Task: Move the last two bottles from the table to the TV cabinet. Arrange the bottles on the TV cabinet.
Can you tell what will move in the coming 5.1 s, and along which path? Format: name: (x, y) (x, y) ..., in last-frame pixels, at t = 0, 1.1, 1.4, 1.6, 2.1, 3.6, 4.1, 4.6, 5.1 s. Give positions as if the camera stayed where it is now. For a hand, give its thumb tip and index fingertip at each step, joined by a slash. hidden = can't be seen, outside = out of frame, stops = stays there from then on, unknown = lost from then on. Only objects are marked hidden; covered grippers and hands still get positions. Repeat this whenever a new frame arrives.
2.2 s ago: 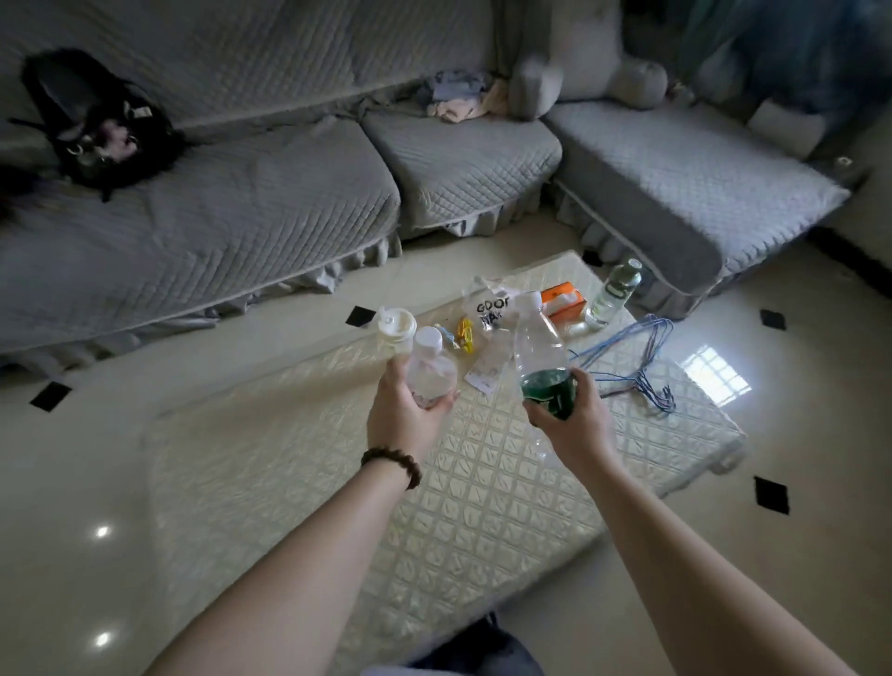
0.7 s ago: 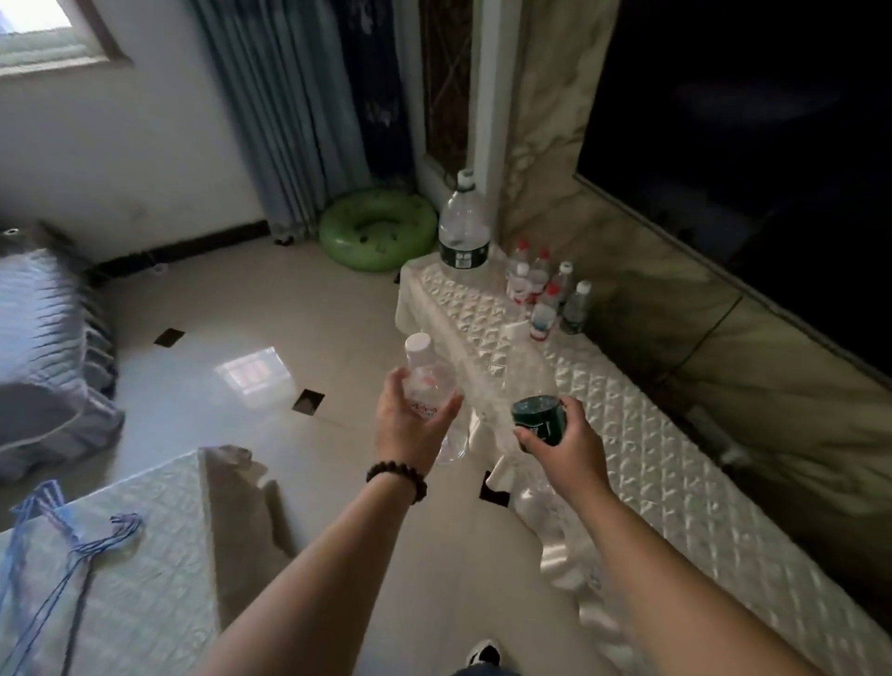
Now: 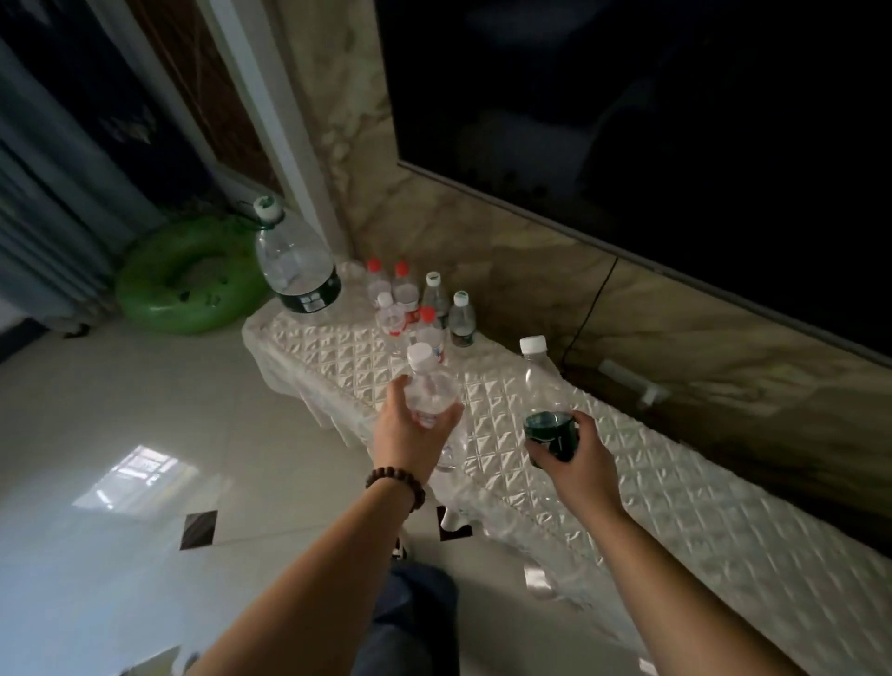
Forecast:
clear bottle with white cap: (433, 396) (461, 365) (459, 368) (462, 366) stops
green-label bottle with white-green cap: (548, 408) (518, 362) (515, 372) stops
small bottle with red cap: (378, 284) (378, 284) (378, 284) (378, 284) (378, 284) (380, 283) (327, 298) stops
small bottle with red cap: (406, 291) (406, 291) (406, 291) (406, 291) (406, 291) (398, 289) (374, 281) (340, 277) (338, 278)
left hand: (462, 404)/(416, 379) (471, 369)/(459, 345) (469, 374)/(455, 347) (472, 373)/(457, 345) (460, 339)/(439, 321) (380, 276)/(376, 262) (335, 282)/(324, 276) (323, 283)/(313, 282) (328, 279)/(311, 276)
right hand: (525, 442)/(560, 414) (495, 367)/(527, 351) (494, 378)/(523, 364) (489, 380)/(520, 364) (493, 351)/(532, 332) (393, 273)/(396, 259) (371, 261)/(376, 251) (337, 263)/(332, 256) (332, 268)/(324, 255)

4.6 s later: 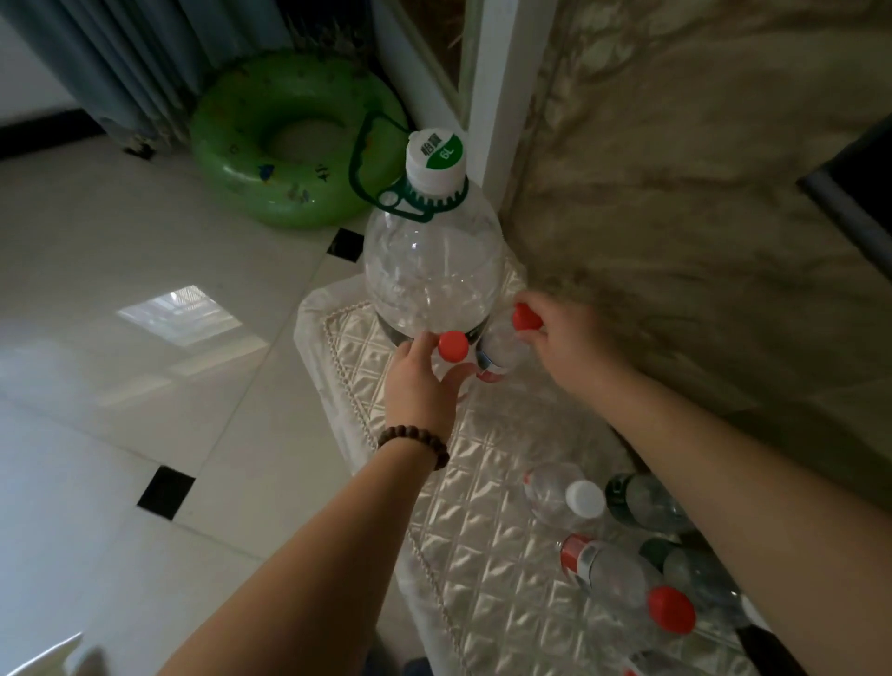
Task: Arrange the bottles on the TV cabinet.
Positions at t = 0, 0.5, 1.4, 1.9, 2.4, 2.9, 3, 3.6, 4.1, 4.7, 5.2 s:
clear bottle with white cap: (560, 493) (560, 493) (560, 493) (534, 486) (482, 431) (485, 417) (485, 415) (485, 415) (485, 415) (484, 414) (472, 420)
green-label bottle with white-green cap: (644, 502) (644, 502) (644, 502) (655, 500) (544, 420) (538, 400) (536, 400) (527, 409) (527, 409) (533, 405) (520, 396)
left hand: (469, 361)/(450, 345) (483, 362)/(453, 330) (619, 556)/(579, 441) (565, 512)/(535, 452) (507, 452)/(475, 396) (516, 427)/(457, 383) (484, 398)/(436, 367) (469, 364)/(457, 332) (457, 367)/(444, 330) (501, 434)/(459, 384) (484, 443)/(446, 394)
right hand: (516, 335)/(513, 308) (501, 336)/(498, 294) (708, 503)/(728, 433) (689, 513)/(705, 464) (558, 411)/(569, 376) (536, 396)/(547, 365) (530, 399)/(544, 365) (494, 332)/(495, 305) (486, 342)/(495, 312) (530, 403)/(536, 369) (513, 397)/(521, 368)

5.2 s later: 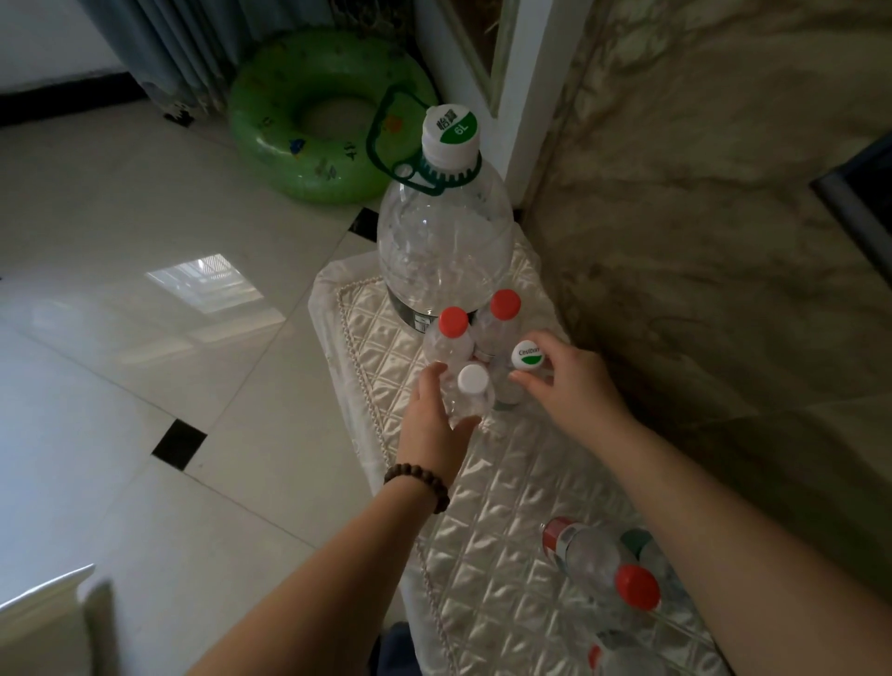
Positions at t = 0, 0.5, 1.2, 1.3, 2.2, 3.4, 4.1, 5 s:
clear bottle with white cap: (626, 658) (626, 658) (626, 658) (626, 658) (626, 658) (626, 658) (614, 663) (495, 527)
green-label bottle with white-green cap: outside outside outside outside outside outside outside (586, 529)
small bottle with red cap: (595, 559) (595, 559) (595, 559) (595, 559) (475, 482) (480, 443) stops
green-label bottle with white-green cap: (652, 556) (652, 556) (652, 556) (652, 556) (591, 469) (531, 427) stops
left hand: (477, 417)/(446, 367) (486, 471)/(472, 421) (638, 654)/(613, 533) (641, 642)/(617, 524) (518, 503)/(476, 479) (578, 645)/(521, 538) outside/(640, 662) (521, 572)/(488, 499)
right hand: (509, 375)/(519, 348) (585, 418)/(608, 368) outside outside/(827, 654) (615, 490)/(637, 457) (650, 571)/(685, 492) outside (597, 543)/(617, 504)

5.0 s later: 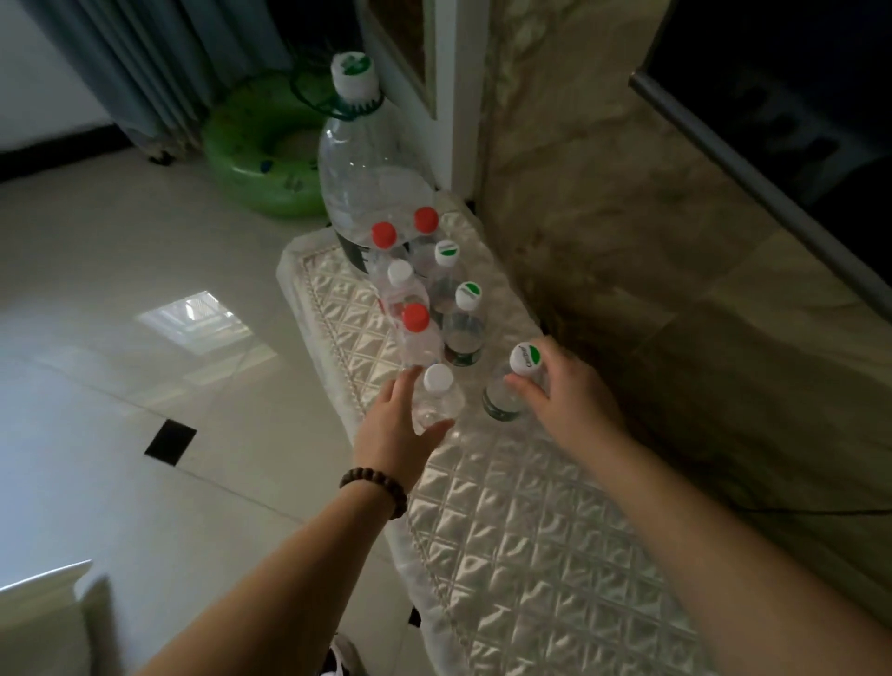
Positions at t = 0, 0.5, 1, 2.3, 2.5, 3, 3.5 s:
green-label bottle with white-green cap: (510, 386) (486, 377) (489, 364) (485, 370) stops
left hand: (454, 418)/(422, 363) (462, 401)/(415, 354) (373, 317)/(367, 311) (457, 400)/(418, 369) (457, 397)/(422, 365) (367, 304)/(348, 289) (379, 265)/(366, 257)
right hand: (506, 372)/(523, 347) (476, 368)/(488, 339) (494, 272)/(482, 280) (472, 398)/(484, 350) (471, 390)/(485, 346) (490, 279)/(489, 261) (442, 242)/(434, 277)

